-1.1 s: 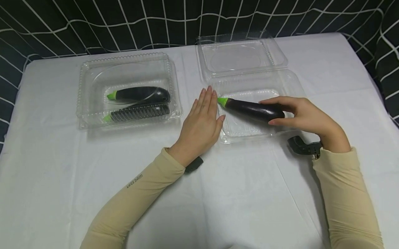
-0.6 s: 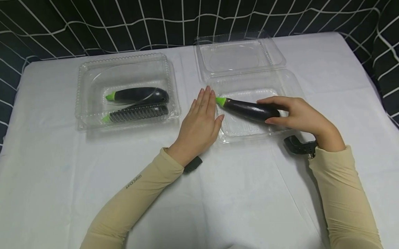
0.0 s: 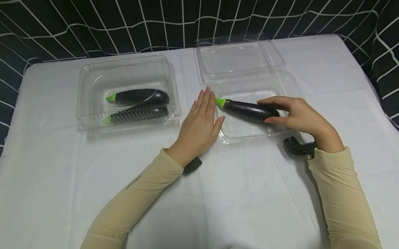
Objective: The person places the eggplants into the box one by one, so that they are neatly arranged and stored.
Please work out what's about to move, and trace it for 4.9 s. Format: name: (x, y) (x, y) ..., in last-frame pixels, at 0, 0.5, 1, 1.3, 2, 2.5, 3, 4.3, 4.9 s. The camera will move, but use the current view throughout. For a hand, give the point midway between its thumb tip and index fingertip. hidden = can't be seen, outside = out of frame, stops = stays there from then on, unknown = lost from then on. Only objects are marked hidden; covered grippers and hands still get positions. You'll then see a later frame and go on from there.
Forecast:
dark purple eggplant with green stem: (249, 111) (257, 113) stops
clear plastic clamshell box: (246, 89) (246, 89) (246, 89) (246, 89) (249, 90) (249, 86) (251, 85) (252, 78) (252, 78)
left hand: (224, 107) (220, 97) (212, 89) (214, 78) (215, 79) (215, 76) (216, 76) (212, 73) (212, 69)
right hand: (265, 113) (279, 104) (307, 88) (308, 72) (290, 68) (290, 65) (292, 65) (329, 1) (330, 3)

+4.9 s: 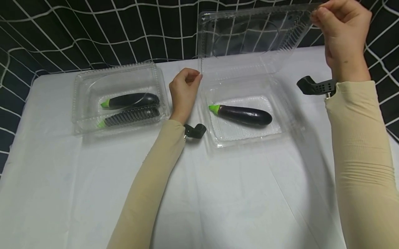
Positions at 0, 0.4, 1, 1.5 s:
left hand: (209, 78) (207, 56) (208, 38) (207, 36)

